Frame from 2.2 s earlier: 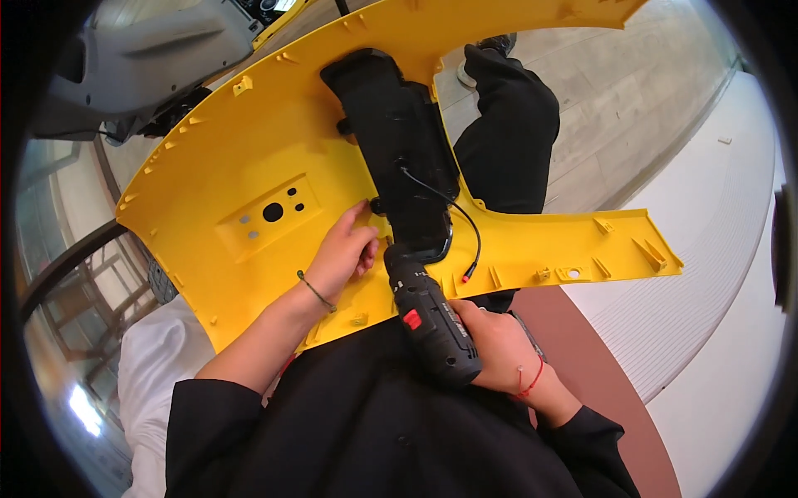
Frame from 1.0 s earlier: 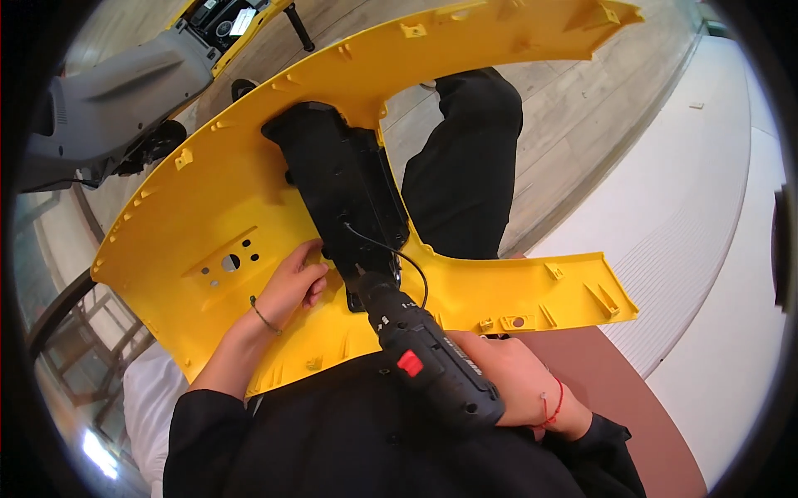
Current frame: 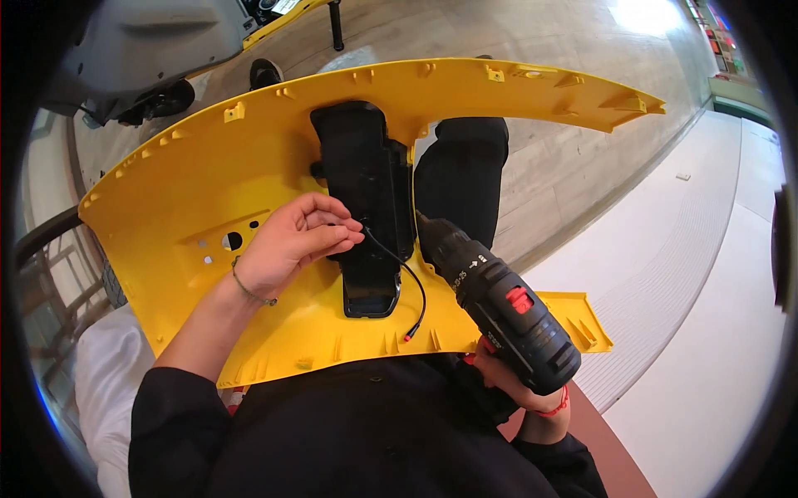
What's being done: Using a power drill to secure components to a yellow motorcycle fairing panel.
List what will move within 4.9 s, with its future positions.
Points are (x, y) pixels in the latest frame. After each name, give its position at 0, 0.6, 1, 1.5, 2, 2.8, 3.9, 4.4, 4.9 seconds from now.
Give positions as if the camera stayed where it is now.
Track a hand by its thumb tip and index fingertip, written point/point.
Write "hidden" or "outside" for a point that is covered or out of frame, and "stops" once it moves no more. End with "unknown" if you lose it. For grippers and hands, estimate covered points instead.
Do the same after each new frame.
black cordless drill: (509, 314) (548, 305) (550, 238) (526, 237) (547, 207) (543, 200) (589, 246) (591, 254) (578, 261)
small black screw: (360, 232) (356, 229) (333, 237) hidden hidden hidden (483, 168) stops
left hand: (340, 228)/(345, 215) (341, 231)/(349, 220) (323, 228)/(329, 233) (355, 230)/(357, 232) (423, 257)/(417, 261) (458, 166)/(462, 164) (461, 161)/(471, 160) stops
right hand: (478, 363)/(481, 347) (527, 380)/(525, 325) (538, 290)/(531, 238) (517, 289)/(518, 263) (531, 264)/(527, 234) (527, 255)/(524, 229) (569, 302)/(568, 272) (569, 311)/(570, 281) (559, 317)/(558, 290)

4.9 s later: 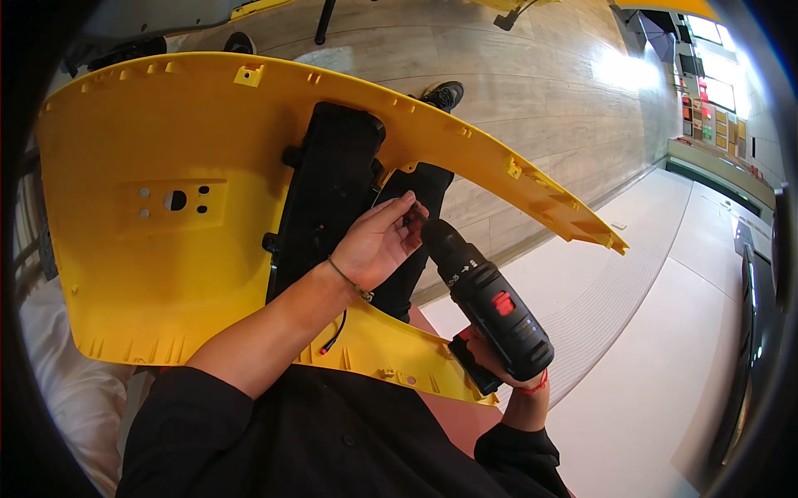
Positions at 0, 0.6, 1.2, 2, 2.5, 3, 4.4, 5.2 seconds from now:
black cordless drill: (493, 306) (466, 298) (458, 289) (470, 263) (471, 244) (456, 236) (452, 226) (439, 242)
yellow fairing panel with black light housing: (262, 202) (262, 202) (262, 202) (262, 202) (262, 202) (262, 202) (262, 202) (286, 178)
small black screw: (416, 214) (407, 206) (398, 194) (395, 171) hidden hidden hidden hidden
left hand: (403, 200)/(411, 199) (401, 193)/(407, 194) (389, 185)/(396, 187) (391, 188)/(400, 177) (389, 196)/(389, 175) (378, 197)/(392, 192) (385, 205)/(386, 203) (416, 234)/(423, 215)
right hand: (468, 352)/(470, 329) (450, 336)/(458, 320) (445, 328)/(449, 286) (456, 305)/(464, 282) (459, 286)/(459, 254) (444, 279)/(444, 253) (449, 264)/(452, 246) (439, 288)/(451, 238)

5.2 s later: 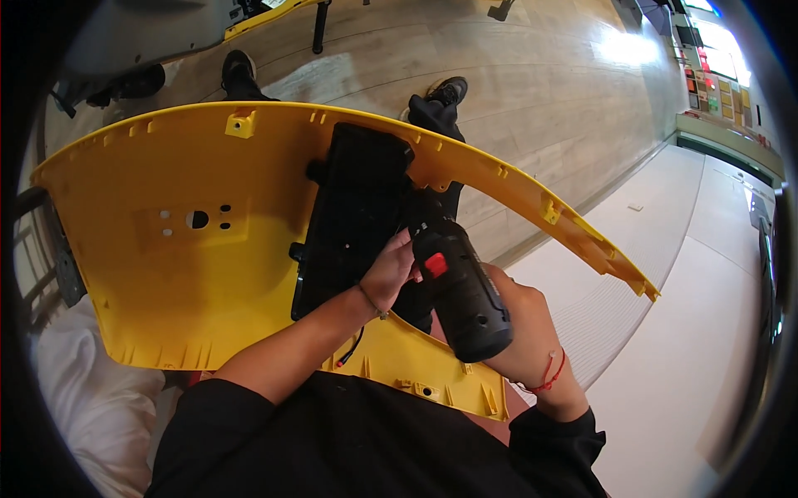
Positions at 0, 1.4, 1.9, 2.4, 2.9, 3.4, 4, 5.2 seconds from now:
black cordless drill: (455, 281) (491, 338) (482, 339) (512, 329) (493, 345) (504, 329) (503, 337) (503, 347)
yellow fairing panel with black light housing: (287, 217) (267, 225) (264, 225) (302, 304) (302, 304) (273, 283) (271, 270) (355, 199)
left hand: (430, 260)/(436, 234) (392, 203)/(389, 195) (385, 196)/(380, 191) (393, 229)/(421, 240) (312, 392)/(325, 381) (311, 412)/(321, 426) (292, 388)/(290, 393) (264, 252)/(258, 270)
right hand: (457, 330)/(468, 276) (472, 369)/(487, 333) (470, 367)/(482, 336) (487, 364)/(500, 335) (480, 384)/(484, 340) (484, 375)/(492, 331) (491, 369)/(498, 357) (476, 376)/(478, 356)

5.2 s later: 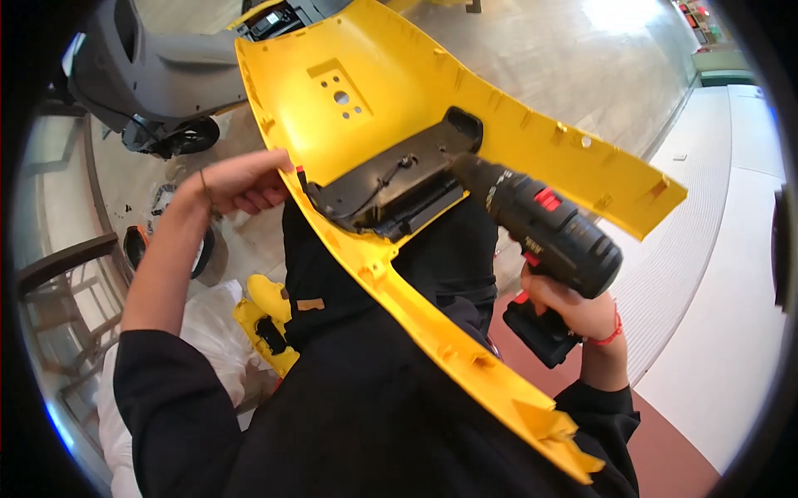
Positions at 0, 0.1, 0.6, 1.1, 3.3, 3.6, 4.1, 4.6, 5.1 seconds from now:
black cordless drill: (549, 237) (535, 237) (486, 261) (503, 259) (554, 266) (551, 270) (547, 277) (535, 277) (533, 268)
yellow fairing panel with black light housing: (374, 144) (372, 138) (358, 144) (358, 155) stops
left hand: (291, 165)/(288, 187) (293, 176)/(292, 195) (281, 187)/(286, 232) (283, 203)/(310, 229) (434, 247)/(439, 241) (434, 250)/(441, 243) (434, 249)/(441, 241) (431, 240)/(439, 233) (421, 241)/(436, 230)
right hand: (527, 286)/(524, 259) (517, 292)/(514, 263) (480, 315)/(474, 283) (503, 308)/(492, 280) (556, 316)/(543, 287) (552, 319)/(537, 288) (543, 322)/(540, 304) (534, 324)/(534, 304) (537, 317)/(535, 296)

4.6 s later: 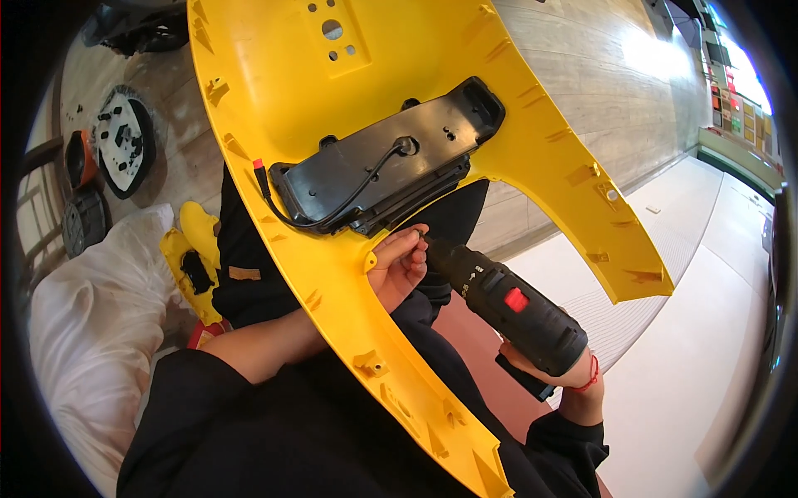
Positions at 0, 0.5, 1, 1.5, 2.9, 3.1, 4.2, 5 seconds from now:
black cordless drill: (517, 314) (521, 307) (529, 270) (513, 238) (498, 251) (498, 263) (492, 255) (454, 215)
yellow fairing panel with black light housing: (362, 110) (362, 110) (362, 110) (362, 110) (359, 111) (368, 110) (361, 113) (333, 116)
small black screw: (421, 235) (411, 232) (390, 225) hidden hidden hidden hidden hidden
left hand: (411, 234)/(421, 227) (401, 233)/(421, 225) (395, 259)/(408, 219) (401, 266)/(400, 221) (371, 220)/(373, 213) (377, 213)/(388, 208) (363, 226)/(384, 218) (279, 165)/(290, 149)
right hand: (505, 358)/(510, 340) (511, 356)/(516, 335) (525, 328)/(518, 297) (529, 296)/(508, 271) (510, 306)/(499, 277) (509, 317)/(502, 286) (505, 311)/(494, 277) (488, 271)/(473, 238)

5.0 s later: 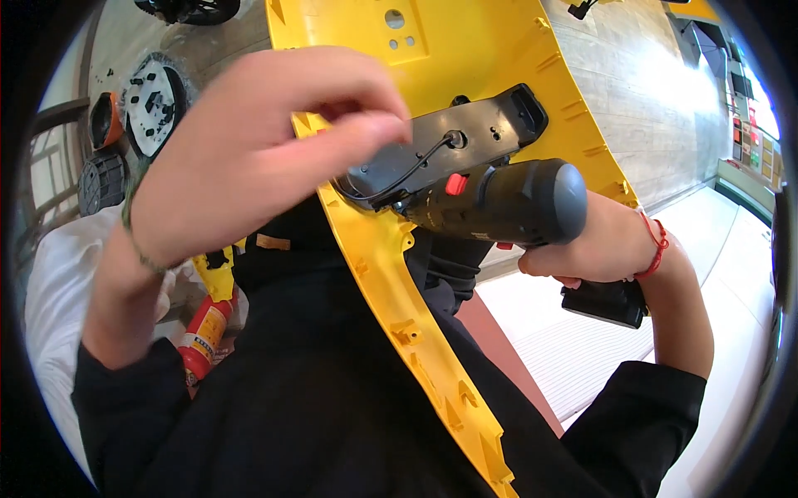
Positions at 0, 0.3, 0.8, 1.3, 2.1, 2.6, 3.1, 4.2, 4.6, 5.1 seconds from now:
black cordless drill: (505, 209) (494, 215) (494, 220) (487, 220) (483, 234) (472, 234) (538, 292) (466, 293) (446, 281) (444, 281)
yellow fairing panel with black light housing: (416, 102) (416, 102) (396, 103) (389, 102) (388, 95) (391, 118) (403, 106) (449, 118) (416, 99) (426, 97)
left hand: (373, 134)/(382, 122) (268, 213)/(289, 216) (335, 231)/(388, 219) (338, 234)/(383, 210) (339, 238)/(379, 208) (386, 268)/(364, 196) (384, 263)/(365, 200) (356, 251)/(357, 221) (320, 223)/(329, 210) (326, 224)/(334, 212)
right hand: (532, 262)/(517, 232) (520, 271)/(509, 244) (509, 277)/(494, 240) (502, 276)/(489, 239) (501, 286)/(502, 254) (502, 284)/(505, 264) (544, 329)/(545, 280) (458, 296)/(453, 295) (450, 282)/(451, 276) (444, 280)/(438, 280)

